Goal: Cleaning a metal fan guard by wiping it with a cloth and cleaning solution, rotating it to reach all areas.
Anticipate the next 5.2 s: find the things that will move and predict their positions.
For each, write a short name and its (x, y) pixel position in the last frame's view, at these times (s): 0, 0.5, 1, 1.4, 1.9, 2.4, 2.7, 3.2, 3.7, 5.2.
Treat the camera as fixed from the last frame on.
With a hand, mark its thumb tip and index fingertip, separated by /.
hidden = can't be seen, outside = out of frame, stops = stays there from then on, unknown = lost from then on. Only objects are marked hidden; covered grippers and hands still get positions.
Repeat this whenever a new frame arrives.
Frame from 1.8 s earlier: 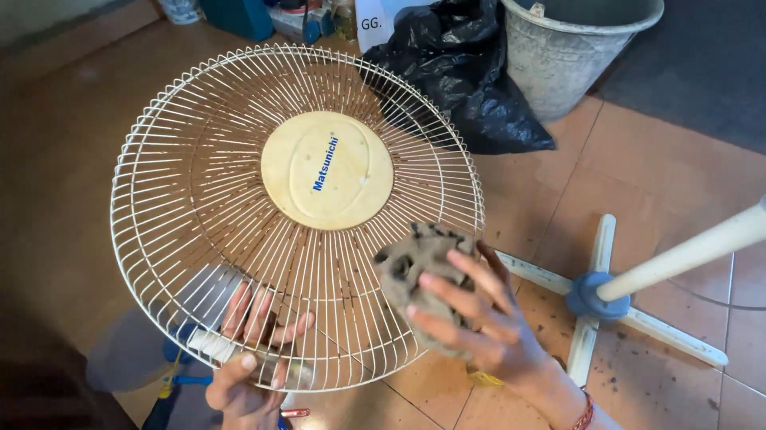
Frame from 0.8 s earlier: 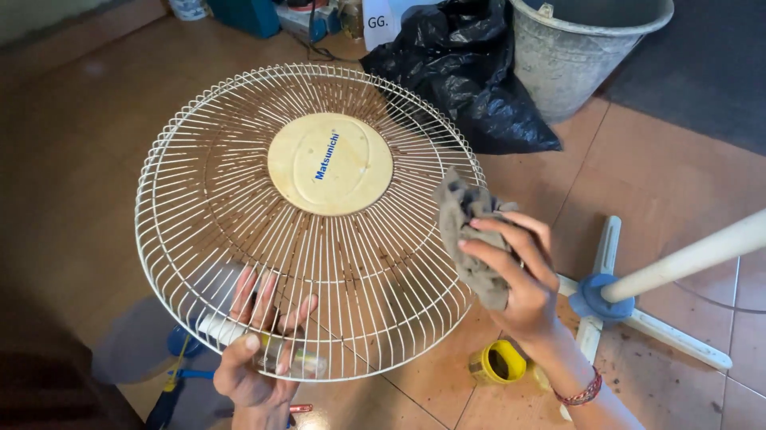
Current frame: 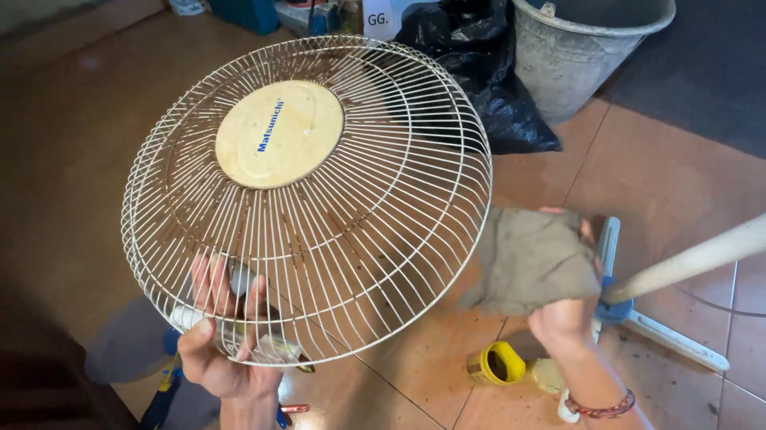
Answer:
white wire fan guard: (293, 173) (321, 161) (363, 144) (444, 153) (345, 185) (371, 214) (403, 227) (386, 223) (392, 222) (414, 216)
grey-brown cloth: (533, 260) (485, 291) (468, 320) (445, 350) (417, 340) (422, 370) (453, 261) (398, 304) (419, 289) (423, 267)
small clear spray bottle: (239, 338) (268, 343) (300, 322) (371, 378) (277, 339) (293, 357) (322, 358) (312, 351) (314, 349) (335, 345)
left hand: (210, 324)/(201, 259) (255, 334)/(234, 260) (280, 308)/(265, 241) (360, 299)/(398, 330) (224, 327)/(266, 257) (288, 341)/(290, 274) (313, 354)/(318, 287) (299, 356)/(305, 286) (309, 360)/(313, 283) (323, 345)/(322, 281)
right hand: (485, 284)/(486, 264) (442, 318)/(450, 298) (424, 356)/(442, 334) (427, 349)/(437, 324) (387, 357)/(379, 357) (417, 407)/(398, 352) (434, 291)/(445, 218) (431, 366)/(366, 352) (437, 303)/(401, 291) (430, 304)/(418, 253)

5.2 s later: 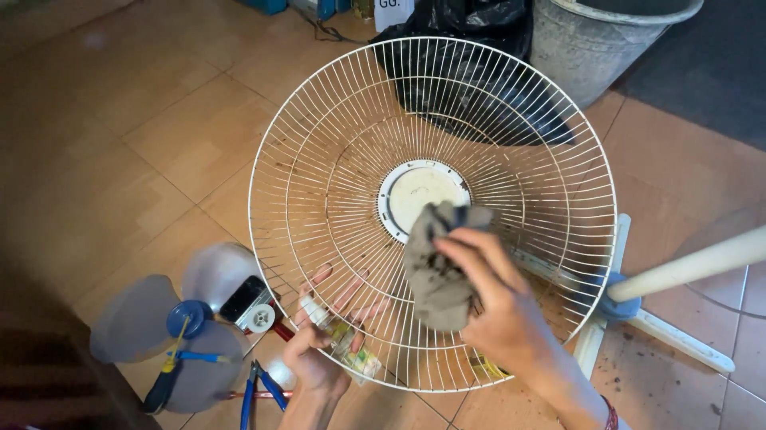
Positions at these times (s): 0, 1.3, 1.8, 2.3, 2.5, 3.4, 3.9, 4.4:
white wire fan guard: (427, 208) (414, 193) (433, 210) (436, 230) (441, 226) (415, 236) (413, 238) (433, 231)
grey-brown cloth: (440, 265) (396, 272) stops
small clear spray bottle: (341, 340) (318, 327) (337, 341) (371, 335) (378, 349) (373, 277) (371, 241) (304, 265)
left hand: (329, 340)/(329, 273) (291, 274)/(319, 284) (325, 292)/(351, 311) (364, 272)/(392, 339) (402, 287)/(391, 345) (396, 237)/(381, 280) (385, 224)/(366, 267) (338, 252)/(320, 271)
right hand: (443, 302)/(434, 249) (484, 310)/(478, 300) (481, 331)/(498, 269) (497, 365)/(512, 294) (498, 367)/(515, 292) (486, 381)/(499, 301) (488, 381)/(500, 304) (500, 368)/(510, 297)

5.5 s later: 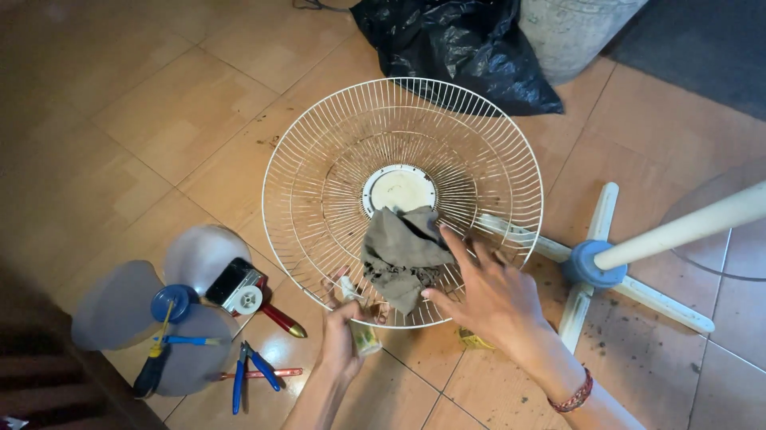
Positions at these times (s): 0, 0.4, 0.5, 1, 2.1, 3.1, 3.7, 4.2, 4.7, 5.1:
white wire fan guard: (401, 201) (434, 222) (432, 222) (443, 224) (451, 244) (444, 242) (432, 223) (435, 241) (429, 206) (416, 196)
grey-brown cloth: (403, 253) (415, 282) (429, 272) (438, 245) (456, 271) (472, 229) (489, 216) (441, 247) (531, 225) (454, 236)
small clear spray bottle: (359, 322) (361, 326) (357, 325) (352, 323) (340, 314) (329, 321) (322, 319) (324, 317) (319, 324) (326, 320)
left hand: (365, 319)/(333, 281) (372, 330)/(354, 283) (367, 332)/(345, 280) (367, 340)/(356, 252) (347, 334)/(358, 256) (332, 342)/(336, 253) (332, 340)/(331, 252) (338, 347)/(335, 259) (331, 341)/(313, 248) (349, 334)/(314, 253)
right hand: (421, 290)/(445, 227) (423, 284)/(414, 263) (439, 269)/(432, 252) (417, 259)/(432, 207) (460, 284)/(445, 274) (483, 245)/(458, 238) (490, 221)/(481, 178) (439, 270)/(419, 265) (577, 224)/(570, 185) (440, 251)/(449, 212)

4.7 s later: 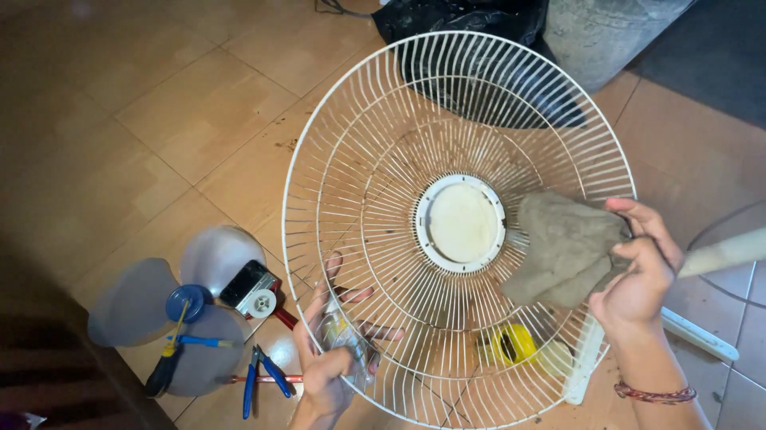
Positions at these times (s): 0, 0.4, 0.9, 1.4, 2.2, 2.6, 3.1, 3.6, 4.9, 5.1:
white wire fan guard: (461, 226) (449, 215) (440, 220) (440, 222) (445, 236) (446, 238) (435, 230) (450, 239) stops
grey-brown cloth: (566, 248) (484, 257) (476, 265) (476, 275) (478, 275) (478, 279) (485, 272) (492, 292) (497, 303) (501, 303)
small clear spray bottle: (343, 343) (353, 341) (357, 346) (363, 349) (372, 357) (374, 356) (357, 346) (367, 353) stops
left hand: (357, 363)/(339, 262) (377, 358)/(340, 269) (385, 371)/(345, 272) (394, 368)/(358, 274) (405, 384)/(366, 288) (407, 384)/(367, 285) (384, 372)/(353, 281) (400, 383)/(357, 292) (391, 383)/(354, 291) (391, 381)/(356, 289)
right hand: (617, 251)/(609, 208) (468, 271)/(477, 230) (468, 251)/(458, 224) (475, 238)/(467, 213) (468, 247)/(470, 227) (475, 239)/(467, 220) (484, 237)/(472, 222) (471, 253)/(471, 219) (475, 258)/(467, 215) (476, 257)/(468, 223)

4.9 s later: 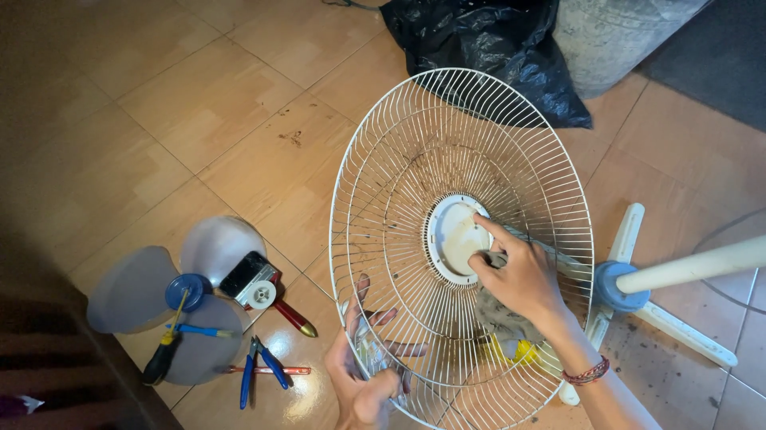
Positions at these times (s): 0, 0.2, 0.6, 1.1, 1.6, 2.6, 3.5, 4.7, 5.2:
white wire fan guard: (461, 242) (461, 242) (463, 240) (468, 247) (419, 223) (436, 234) (454, 234) (458, 236) (473, 245)
grey-brown cloth: (503, 305) (507, 304) (513, 295) (517, 304) (481, 264) (471, 270) (492, 278) (496, 286) (508, 287)
small clear spray bottle: (367, 349) (367, 350) (365, 346) (369, 349) (334, 342) (363, 348) (380, 355) stops
left hand: (396, 380)/(360, 287) (396, 379)/(362, 286) (389, 376)/(372, 288) (395, 377)/(375, 289) (350, 352)/(323, 275) (393, 370)/(357, 283) (409, 381)/(374, 290) (414, 381)/(380, 285) (413, 387)/(390, 279)
right hand: (481, 258)/(474, 215) (482, 257)/(475, 223) (498, 240)/(490, 224) (491, 235)/(486, 232) (635, 209)/(637, 214) (463, 258)/(459, 236) (486, 232)/(485, 230) (482, 240)/(489, 237) (500, 227)/(499, 226)

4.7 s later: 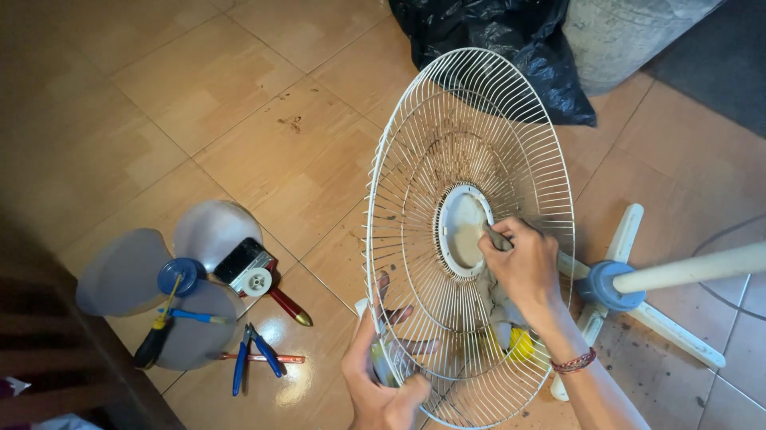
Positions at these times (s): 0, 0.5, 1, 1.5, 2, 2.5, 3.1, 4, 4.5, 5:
white wire fan guard: (468, 234) (485, 244) (468, 233) (473, 240) (471, 250) (481, 258) (489, 266) (496, 272) (496, 274) (506, 266)
grey-brown cloth: (500, 284) (513, 287) (528, 285) (509, 273) (507, 280) (512, 291) (514, 294) (522, 309) (521, 311) (551, 302)
small clear spray bottle: (384, 352) (389, 352) (373, 340) (376, 342) (374, 343) stops
left hand: (419, 381)/(385, 282) (419, 388)/(397, 276) (400, 371)/(366, 267) (407, 378)/(378, 271) (397, 364)/(375, 258) (390, 352)/(375, 251) (382, 348)/(383, 252) (380, 350)/(390, 260) (375, 351)/(384, 255) (378, 354)/(385, 247)
right hand: (487, 237)/(494, 234) (506, 225)/(506, 224) (519, 230)/(521, 232) (498, 220)/(499, 219) (486, 226)/(488, 221) (491, 232)/(485, 222) (470, 243)/(464, 237) (479, 254)/(478, 246) (469, 262)/(465, 256) (520, 257)/(511, 250)

